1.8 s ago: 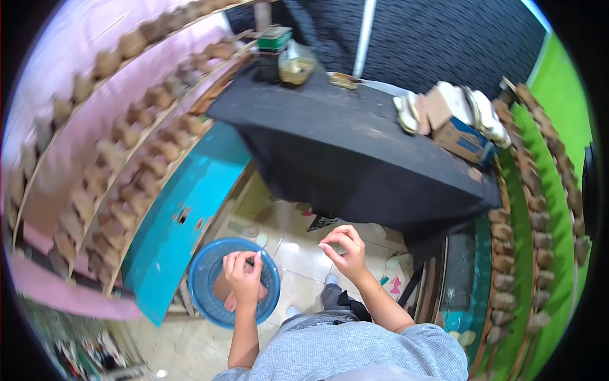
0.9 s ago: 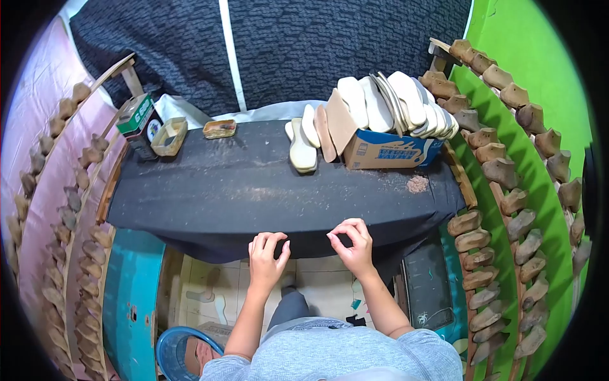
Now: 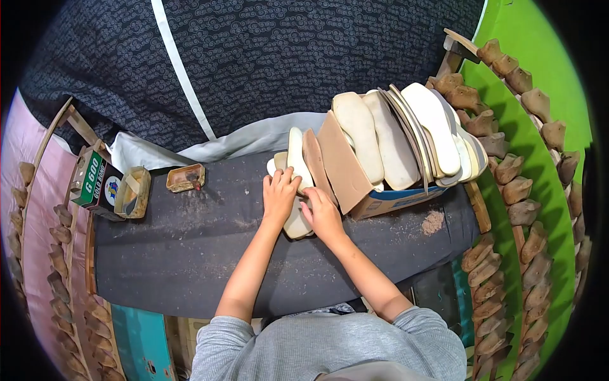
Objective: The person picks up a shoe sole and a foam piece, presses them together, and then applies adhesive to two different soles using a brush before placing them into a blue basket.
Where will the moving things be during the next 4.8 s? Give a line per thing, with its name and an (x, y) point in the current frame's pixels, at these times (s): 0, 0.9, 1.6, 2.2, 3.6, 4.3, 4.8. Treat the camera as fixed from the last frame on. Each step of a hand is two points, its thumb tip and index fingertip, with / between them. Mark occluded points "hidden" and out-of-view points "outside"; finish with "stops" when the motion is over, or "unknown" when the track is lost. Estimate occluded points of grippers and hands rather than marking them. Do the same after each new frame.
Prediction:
shoe sole with white top and brown underside: (299, 163) (280, 224) (235, 252) (173, 247) (159, 246) (161, 244) (162, 240)
glue brush with dark and red handle: (194, 181) (194, 181) (194, 181) (194, 181) (124, 223) (121, 245) (125, 258)
left hand: (295, 188)/(299, 177) (280, 236)/(271, 219) (235, 274)/(200, 251) (156, 258)/(161, 242) (128, 253)/(151, 248) (127, 254)/(145, 239) (124, 249)/(142, 232)
right hand: (303, 204)/(306, 192) (318, 232)/(307, 226) (228, 255)/(223, 240) (181, 209)/(187, 190) (125, 238)/(112, 225) (122, 265)/(110, 250) (128, 278)/(115, 264)

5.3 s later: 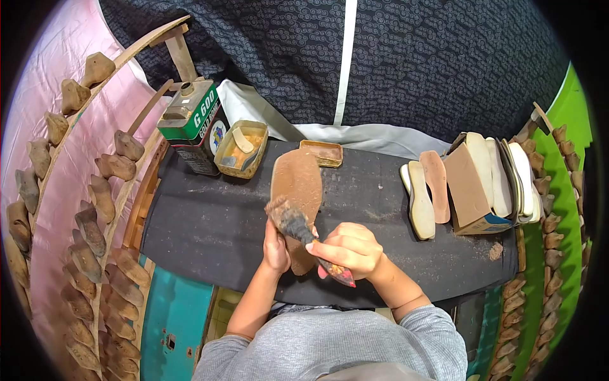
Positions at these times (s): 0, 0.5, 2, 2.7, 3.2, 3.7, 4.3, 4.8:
shoe sole with white top and brown underside: (298, 208) (293, 202) (272, 213) (283, 215) (282, 217) (278, 213) stops
glue brush with dark and red handle: (308, 238) (304, 237) (326, 153) (291, 209) (305, 211) (318, 215) (306, 213) (303, 230)
left hand: (264, 211)/(303, 205) (257, 206)/(298, 203) (243, 219)/(283, 214) (248, 220)/(284, 205) (244, 224)/(289, 215) (243, 220)/(289, 213) (241, 222)/(283, 212) (236, 221)/(276, 208)
right hand: (311, 271)/(308, 248) (309, 266)/(308, 244) (334, 154)/(331, 148) (292, 240)/(290, 220) (302, 240)/(305, 221) (316, 237)/(321, 213) (305, 240)/(307, 213) (307, 253)/(303, 231)

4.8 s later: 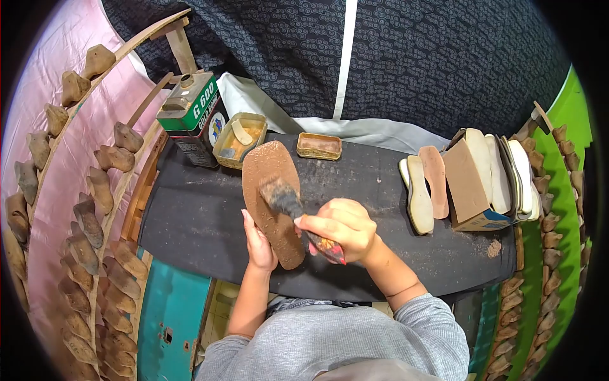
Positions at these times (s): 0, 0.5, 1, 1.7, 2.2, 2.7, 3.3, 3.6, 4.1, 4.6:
shoe sole with white top and brown underside: (272, 202) (267, 195) (273, 196) (272, 191) (260, 187) (261, 197) (264, 197) (270, 197) (260, 198) (268, 204)
glue brush with dark and red handle: (300, 218) (299, 239) (303, 222) (299, 237) (320, 207) (328, 142) (336, 137) (319, 166) (308, 197) (303, 194)
left hand: (234, 211)/(274, 197) (231, 208)/(267, 198) (238, 205)/(269, 191) (239, 199)/(283, 185) (232, 194)/(264, 172) (234, 201)/(268, 182) (236, 202)/(272, 186) (242, 201)/(279, 193) (231, 206)/(270, 197) (239, 210)/(278, 202)
right hand: (304, 242)/(299, 218) (302, 262)/(299, 242) (305, 248)/(306, 225) (307, 260)/(301, 240) (325, 228)/(324, 209) (334, 143)/(330, 137) (342, 149)/(335, 137) (317, 187)/(321, 164) (311, 218)/(309, 199) (302, 217)/(306, 195)

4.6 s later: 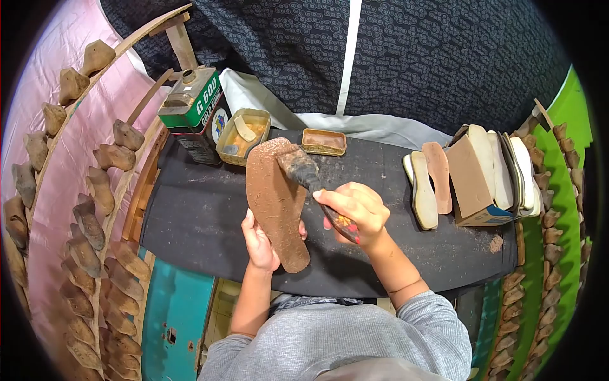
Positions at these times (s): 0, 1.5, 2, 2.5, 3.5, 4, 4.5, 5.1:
shoe sole with white top and brown underside: (277, 202) (266, 195) (269, 194) (269, 191) (259, 209) (261, 202) (271, 191) (280, 196)
glue brush with dark and red handle: (318, 191) (306, 238) (323, 227) (313, 231) (334, 139) (335, 132) (306, 231) (319, 233)
left hand: (247, 208)/(287, 199) (236, 201)/(269, 186) (238, 198)/(275, 180) (238, 196)/(275, 180) (231, 211)/(264, 195) (233, 204)/(265, 187) (241, 196)/(274, 178) (251, 198)/(284, 182)
right hand: (316, 215)/(322, 192) (311, 259)/(307, 242) (324, 249)/(324, 228) (313, 254)/(314, 233) (338, 136)/(337, 133) (351, 140)/(343, 130) (307, 257)/(304, 234) (319, 255)/(318, 233)

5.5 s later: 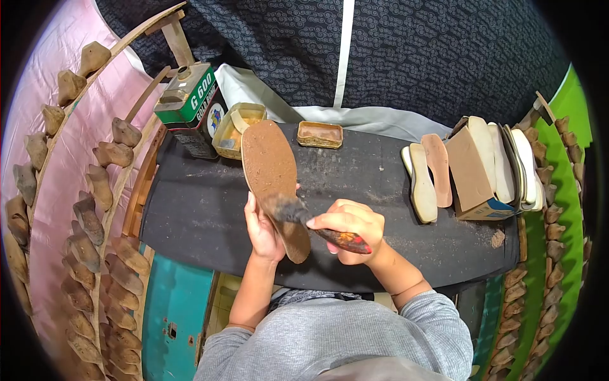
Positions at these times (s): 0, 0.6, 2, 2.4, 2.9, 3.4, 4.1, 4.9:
shoe sole with white top and brown underside: (273, 188) (279, 188) (261, 163) (254, 166) (263, 168) (257, 165) (249, 164) (238, 181)
glue brush with dark and red handle: (312, 222) (302, 212) (320, 247) (323, 243) (324, 228) (325, 239) (318, 244) (330, 129)
left hand: (246, 193)/(277, 176) (251, 195)/(279, 176) (229, 174)/(265, 144) (223, 177)/(257, 146) (232, 176)/(271, 151) (228, 174)/(260, 147) (219, 172)/(250, 143) (210, 190)/(245, 167)
right hand: (312, 245)/(309, 222) (308, 236)/(303, 213) (330, 261)/(319, 249) (329, 258)/(321, 243) (330, 245)/(325, 229) (335, 251)/(324, 240) (330, 257)/(319, 246) (333, 125)/(330, 121)

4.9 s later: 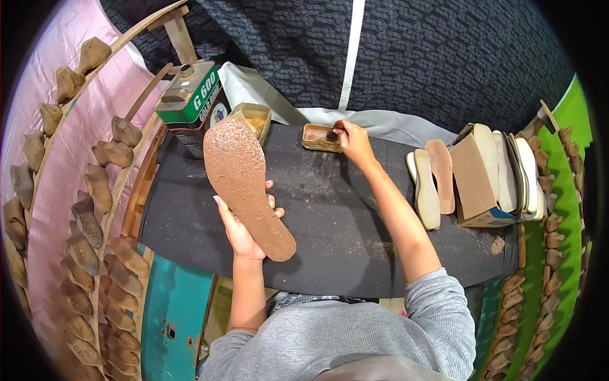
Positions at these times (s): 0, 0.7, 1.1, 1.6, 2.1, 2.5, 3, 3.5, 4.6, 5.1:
shoe sole with white top and brown underside: (244, 188) (240, 183) (247, 174) (251, 171) (245, 177) (238, 180) (237, 186) (240, 184) (252, 183) (251, 176)
glue brush with dark and red handle: (337, 133) (331, 146) (308, 237) (315, 254) (314, 268) (318, 267) (334, 267) (340, 268) (335, 257) (339, 254)
left hand: (214, 197)/(250, 174) (215, 193)/(239, 168) (222, 186)/(251, 158) (222, 187)/(257, 158) (218, 189)/(247, 158) (212, 194)/(236, 162) (209, 198)/(228, 163) (210, 195)/(235, 161) (225, 189)/(255, 161) (225, 183)/(254, 155)
right hand: (339, 129)/(336, 126) (347, 159)/(333, 146) (315, 257)/(310, 240) (324, 272)/(316, 258) (325, 280)/(315, 271) (329, 279)/(319, 270) (339, 281)/(332, 270) (347, 282)/(340, 270) (342, 271)/(336, 258) (343, 269)/(339, 255)

